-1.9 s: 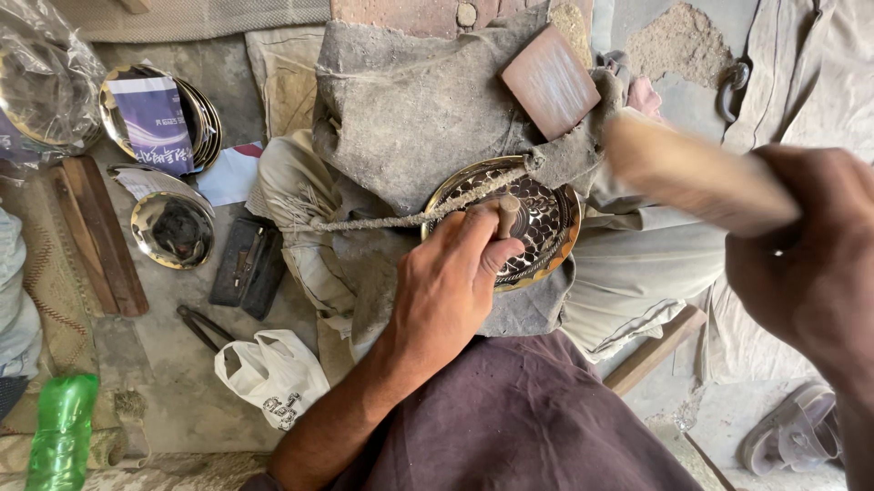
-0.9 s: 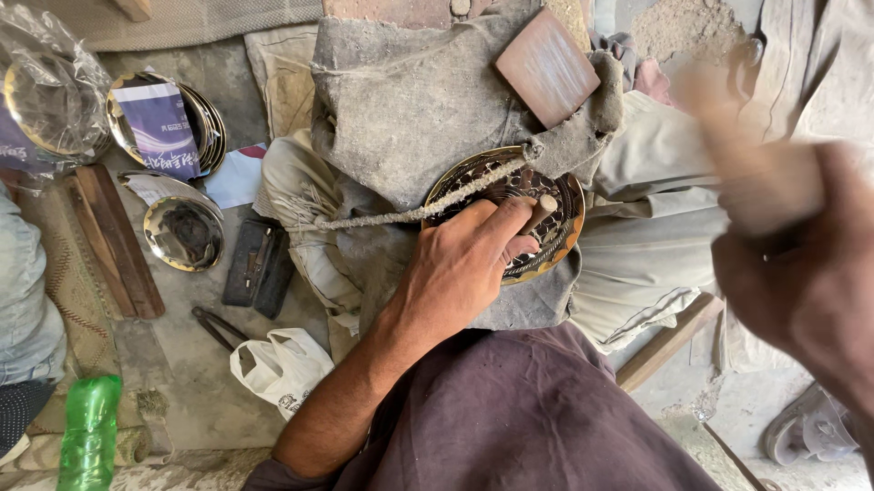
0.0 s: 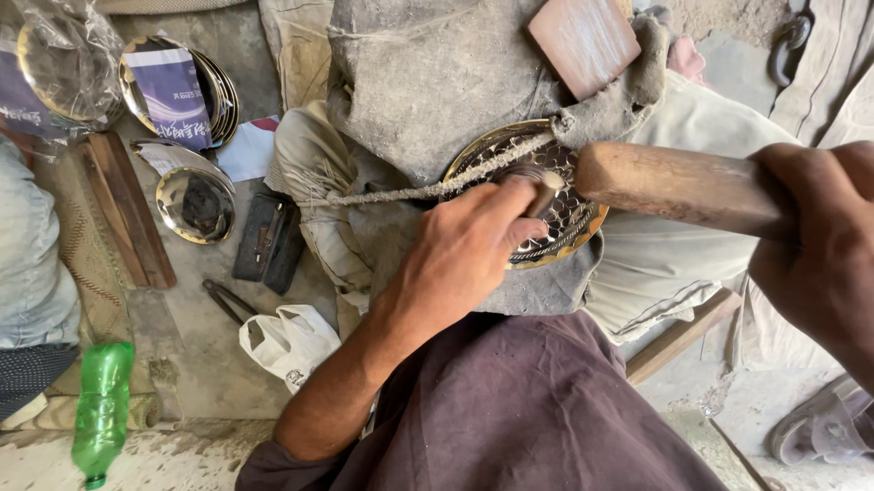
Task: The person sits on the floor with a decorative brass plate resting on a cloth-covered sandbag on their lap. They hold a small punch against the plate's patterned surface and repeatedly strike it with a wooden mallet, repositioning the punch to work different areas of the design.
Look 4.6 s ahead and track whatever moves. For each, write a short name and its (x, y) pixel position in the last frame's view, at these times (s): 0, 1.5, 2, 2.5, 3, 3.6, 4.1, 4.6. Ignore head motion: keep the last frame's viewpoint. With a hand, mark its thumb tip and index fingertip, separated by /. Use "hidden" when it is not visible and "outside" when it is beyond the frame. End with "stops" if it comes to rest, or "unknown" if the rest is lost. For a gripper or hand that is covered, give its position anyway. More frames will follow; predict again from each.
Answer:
wooden mallet: (696, 191) (752, 130) (690, 162) (828, 114) (736, 147) (793, 118) (722, 126) (713, 130)
small metal punch: (542, 195) (563, 179) (558, 189) (567, 178) (566, 180) (552, 177) stops
left hand: (544, 227)/(533, 193) (558, 217)/(558, 176) (558, 217)/(549, 188) (559, 220)/(550, 191) (555, 218)/(558, 176) (559, 211)/(547, 182) stops
right hand: (782, 205)/(769, 157) (849, 185)/(842, 98) (797, 194)/(805, 121) (812, 201)/(814, 122) (814, 196)/(813, 127) (816, 183)/(799, 110) (824, 163)/(836, 89) (782, 166)/(775, 124)

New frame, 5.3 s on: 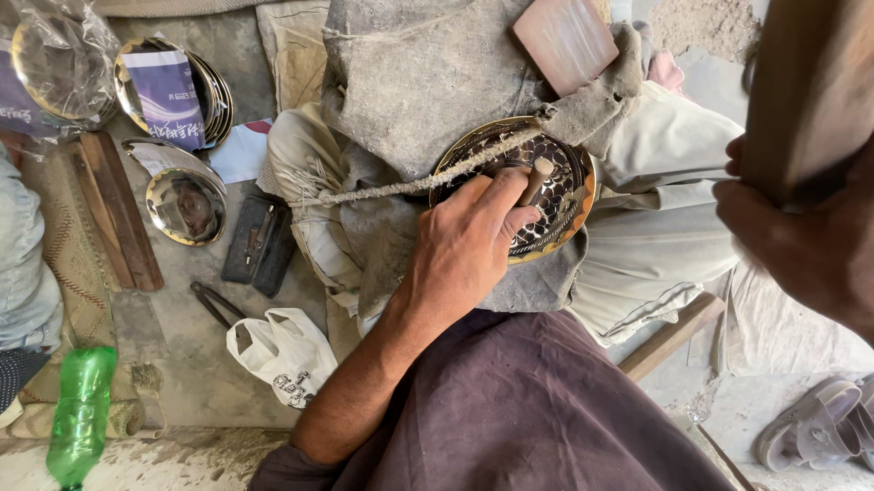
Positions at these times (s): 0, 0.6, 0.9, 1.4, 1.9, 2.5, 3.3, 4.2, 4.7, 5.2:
wooden mallet: (808, 95) (677, 142) (717, 126) (691, 120) (646, 137) (639, 142) (652, 148) (671, 137) (736, 136) (663, 174)
small metal punch: (537, 180) (537, 180) (527, 177) (513, 183) (514, 182) (515, 182) (521, 182) (533, 180) stops
left hand: (537, 210)/(529, 177) (537, 210)/(527, 183) (535, 203)/(524, 172) (523, 213)/(506, 191) (525, 213)/(505, 186) (523, 213)/(508, 182) (526, 213)/(513, 178) (530, 216)/(517, 188) (529, 217)/(518, 190) (529, 207)/(519, 178)
right hand: (738, 169)/(755, 109) (756, 190)/(761, 118) (754, 173)/(748, 120) (768, 164)/(762, 102) (747, 158)/(718, 110) (737, 163)/(711, 120) (744, 181)/(745, 128) (746, 185)/(749, 131) (740, 188)/(740, 133) (759, 205)/(754, 166)

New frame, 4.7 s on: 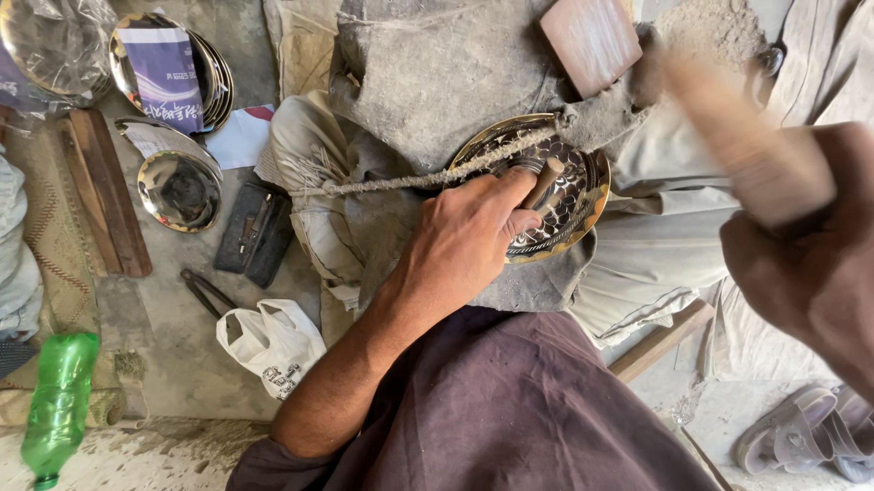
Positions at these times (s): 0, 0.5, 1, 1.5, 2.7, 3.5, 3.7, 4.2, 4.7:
wooden mallet: (751, 147) (673, 181) (863, 186) (629, 315) (668, 369) (631, 322) (711, 274) (766, 214) (718, 230)
small metal punch: (545, 181) (544, 184) (431, 197) (232, 253) (305, 238) (539, 189) (580, 192) (579, 204) (568, 209)
left hand: (538, 218)/(528, 190) (539, 208)/(530, 178) (451, 202)/(450, 199) (259, 239)/(245, 243) (329, 246)/(325, 232) (541, 234)/(533, 200) (559, 235)/(564, 195) (560, 238)/(559, 202) (554, 242)/(563, 202)
right hand: (750, 198)/(753, 144) (765, 216)/(761, 177) (752, 239)/(805, 206) (636, 270)/(691, 233) (623, 210)/(622, 180) (615, 334)/(640, 326) (658, 315)/(698, 286) (701, 269)/(752, 228) (712, 289)/(743, 227)

